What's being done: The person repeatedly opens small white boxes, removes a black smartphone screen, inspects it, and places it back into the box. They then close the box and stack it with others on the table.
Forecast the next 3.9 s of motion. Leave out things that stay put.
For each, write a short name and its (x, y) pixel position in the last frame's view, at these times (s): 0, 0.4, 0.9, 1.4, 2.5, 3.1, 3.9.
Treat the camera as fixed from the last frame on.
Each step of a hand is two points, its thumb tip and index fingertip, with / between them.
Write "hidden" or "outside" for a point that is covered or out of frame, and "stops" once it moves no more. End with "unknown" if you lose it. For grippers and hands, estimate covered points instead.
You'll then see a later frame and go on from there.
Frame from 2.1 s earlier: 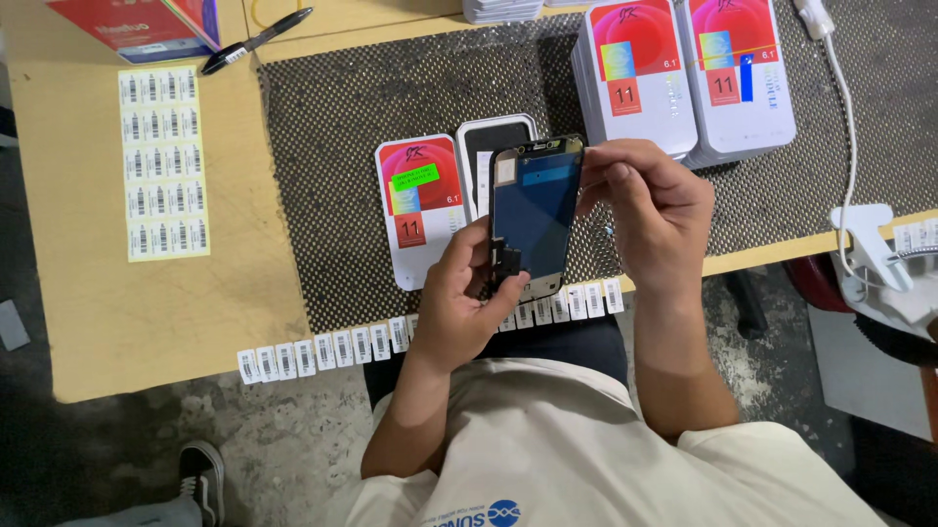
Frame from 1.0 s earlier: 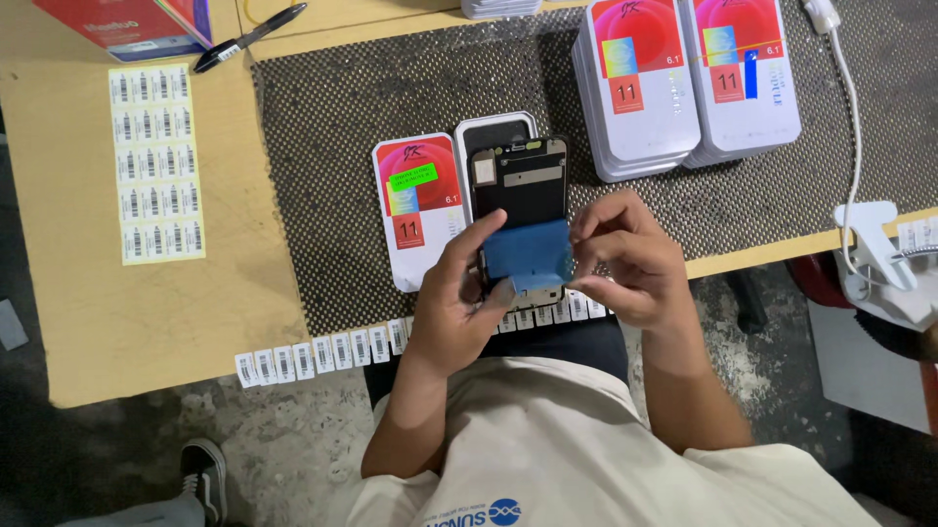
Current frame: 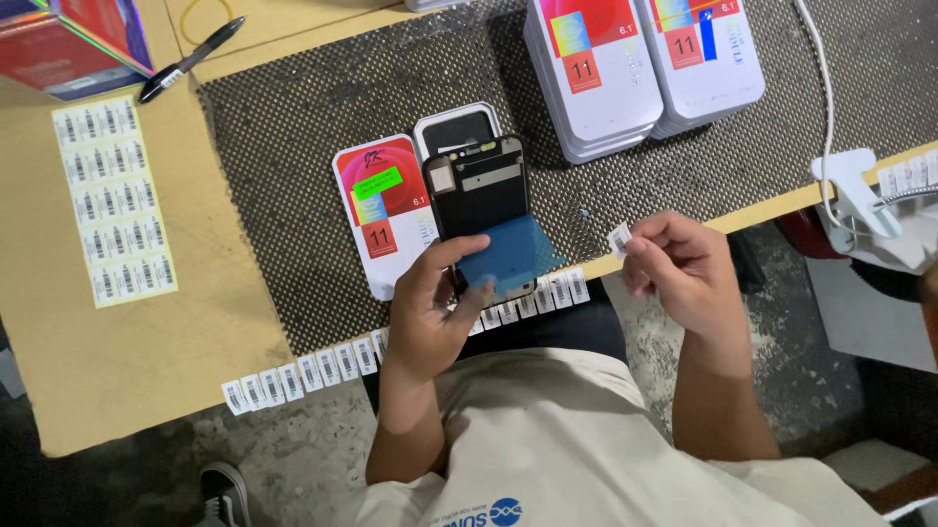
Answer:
black smartphone screen: (484, 222) (489, 226) (483, 220) (485, 232) (458, 194) (465, 194) (466, 179)
small white barcode sticker: (620, 239) (492, 233) (477, 217) (480, 217) hidden hidden hidden
left hand: (483, 280)/(478, 241) (487, 288)/(489, 252) (475, 283)/(479, 245) (487, 295)/(434, 218) (488, 275)/(454, 202) (446, 252)/(413, 197) (445, 217)/(434, 181)
right hand: (629, 244)/(623, 245) (489, 230)/(508, 213) (469, 215)/(501, 196) (549, 171)/(570, 124) (487, 279)/(489, 233) (523, 251)/(505, 251) (505, 249)/(494, 203)

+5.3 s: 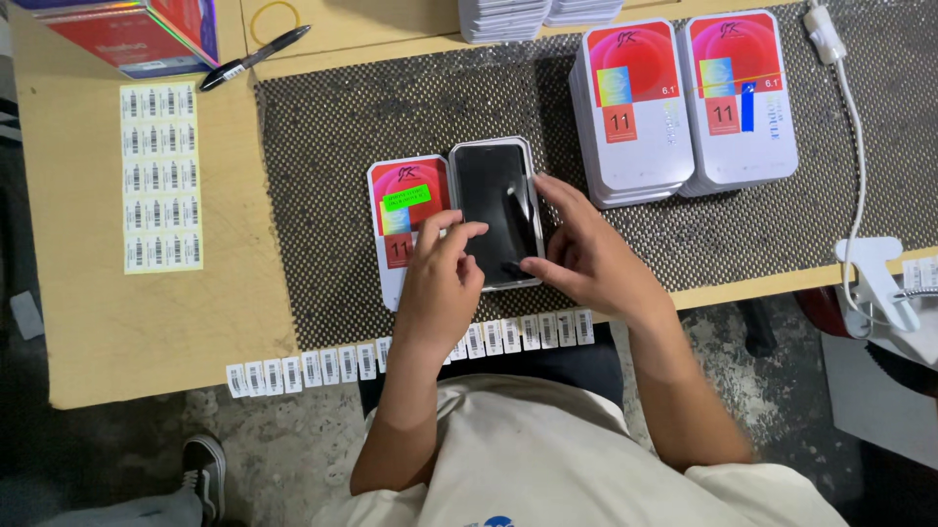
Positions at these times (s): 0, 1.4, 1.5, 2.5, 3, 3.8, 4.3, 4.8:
red and white box lid with green sticker: (409, 230) (415, 232) (414, 231) (499, 209) (502, 210) (520, 194) (594, 158) (635, 110)
white box tray: (495, 212) (495, 212) (495, 212) (495, 212) (500, 217) (517, 203) (604, 165) (642, 116)
left hand: (467, 260)/(484, 229) (421, 278)/(393, 235) (398, 268)/(390, 233) (510, 286)/(499, 245) (509, 288)/(499, 247) (503, 274)/(491, 229) (588, 232)/(577, 188) (621, 177)/(606, 123)
right hand: (527, 263)/(533, 179) (513, 277)/(510, 218) (515, 281)/(512, 220) (517, 271)/(529, 213) (519, 272)/(530, 220) (528, 279)/(544, 215) (600, 270)/(629, 175) (634, 209)/(669, 130)

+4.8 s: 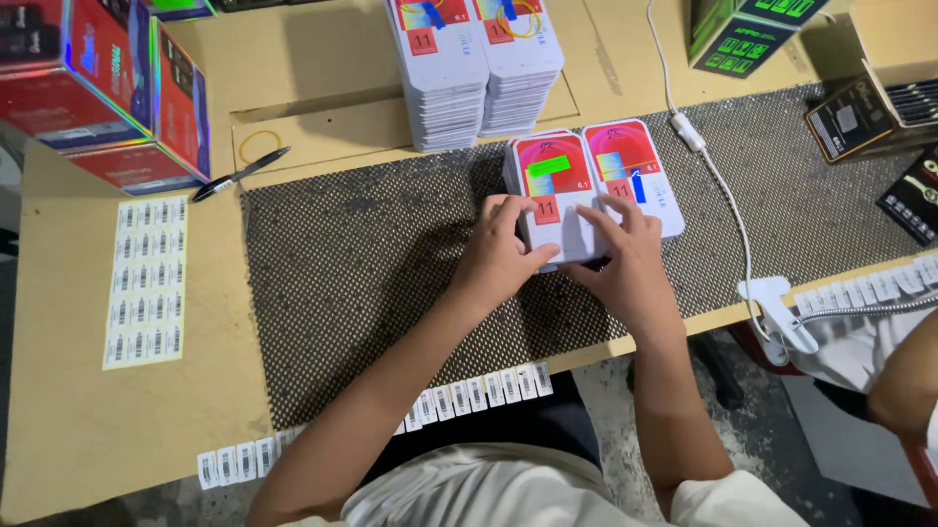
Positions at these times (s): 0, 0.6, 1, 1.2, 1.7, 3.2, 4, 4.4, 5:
red and white box lid with green sticker: (558, 198) (563, 193) (562, 193) (562, 193) (562, 193) (562, 193) (562, 193) (539, 230) (451, 255)
stack of red and white boxes: (554, 203) (554, 203) (554, 203) (554, 203) (554, 203) (554, 203) (556, 194) (535, 235) (462, 289)
left hand: (551, 250)/(533, 209) (544, 310)/(536, 253) (392, 310)/(371, 284) (366, 303)/(342, 275) (380, 329)/(352, 287) (564, 227)/(513, 200) (564, 224)/(511, 191) (533, 277)/(484, 225) (443, 327)/(387, 248)
right hand: (566, 274)/(580, 211) (552, 271)/(566, 215) (352, 288)/(344, 277) (322, 213)/(317, 204) (296, 134)/(288, 137) (600, 271)/(619, 255) (592, 279)/(605, 267) (594, 248)/(565, 223) (470, 323)/(462, 241)

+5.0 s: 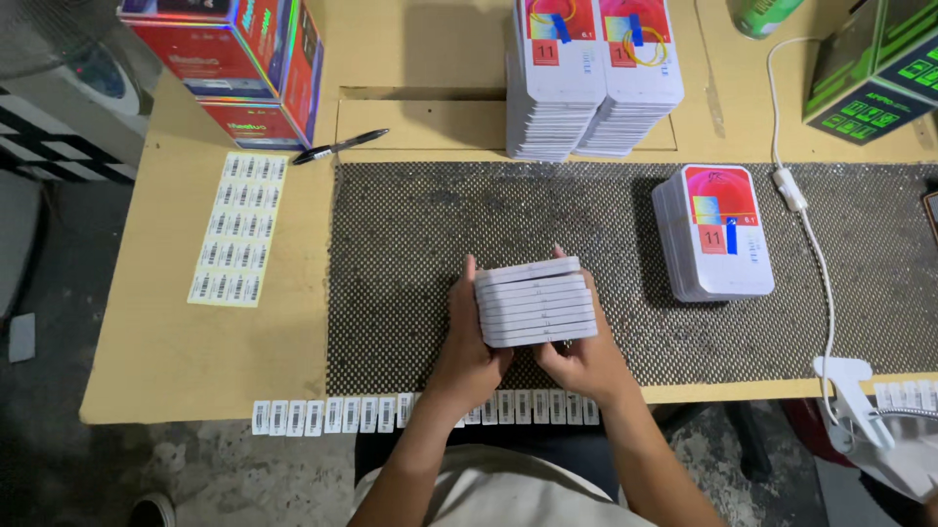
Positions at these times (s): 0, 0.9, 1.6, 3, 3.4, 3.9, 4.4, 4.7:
red and white box lid with green sticker: (528, 268) (528, 272) (544, 270) (530, 257) (526, 270) (526, 268) (669, 252) (750, 214)
stack of red and white boxes: (535, 305) (533, 306) (552, 301) (537, 292) (533, 304) (533, 303) (666, 266) (740, 227)
yellow rubber band: hidden (595, 268) (589, 283) hidden hidden hidden (753, 254) (816, 198)
left hand: (507, 337)/(470, 248) (537, 334)/(492, 269) (548, 344)/(499, 275) (483, 362)/(448, 292) (542, 348)/(478, 262) (547, 341)/(491, 271) (700, 235)/(657, 235) (803, 225)/(750, 230)
right hand: (538, 340)/(549, 258) (605, 324)/(601, 238) (624, 275)/(606, 266) (551, 334)/(552, 248) (525, 350)/(529, 272) (530, 338)/(516, 291) (678, 278)/(709, 215) (759, 234)/(764, 229)

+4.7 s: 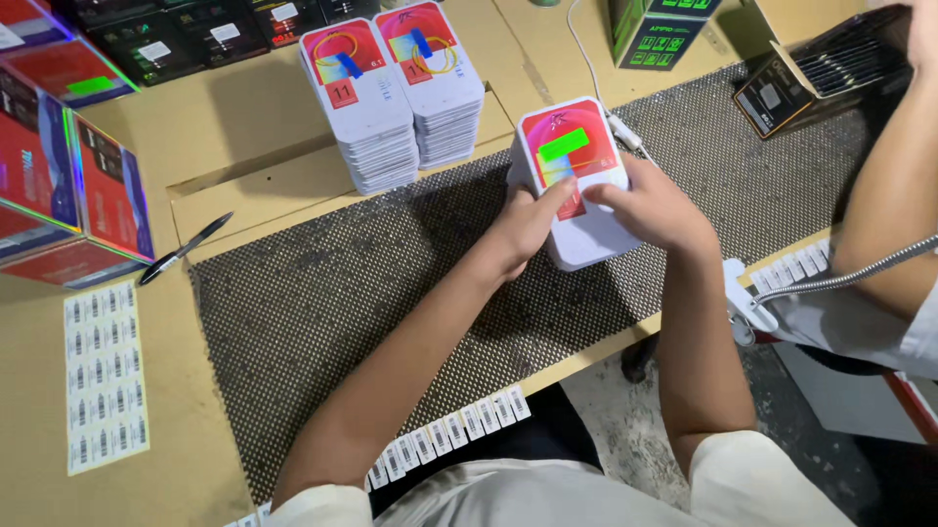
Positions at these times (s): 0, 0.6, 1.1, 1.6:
red and white box lid with green sticker: (577, 176) (589, 169) (591, 172) (560, 95)
stack of red and white boxes: (575, 190) (585, 179) (584, 179) (555, 104)
stack of red and white boxes with blue tape: (567, 197) (567, 197) (572, 200) (545, 133)
yellow rubber band: (575, 167) (589, 155) (589, 156) (559, 79)
left hand: (601, 181)/(578, 192) (576, 168)/(537, 187) (576, 192)/(531, 207) (540, 114)/(506, 134)
right hand: (583, 196)/(591, 186) (607, 169)/(588, 157) (629, 172)/(593, 186) (592, 106)/(559, 111)

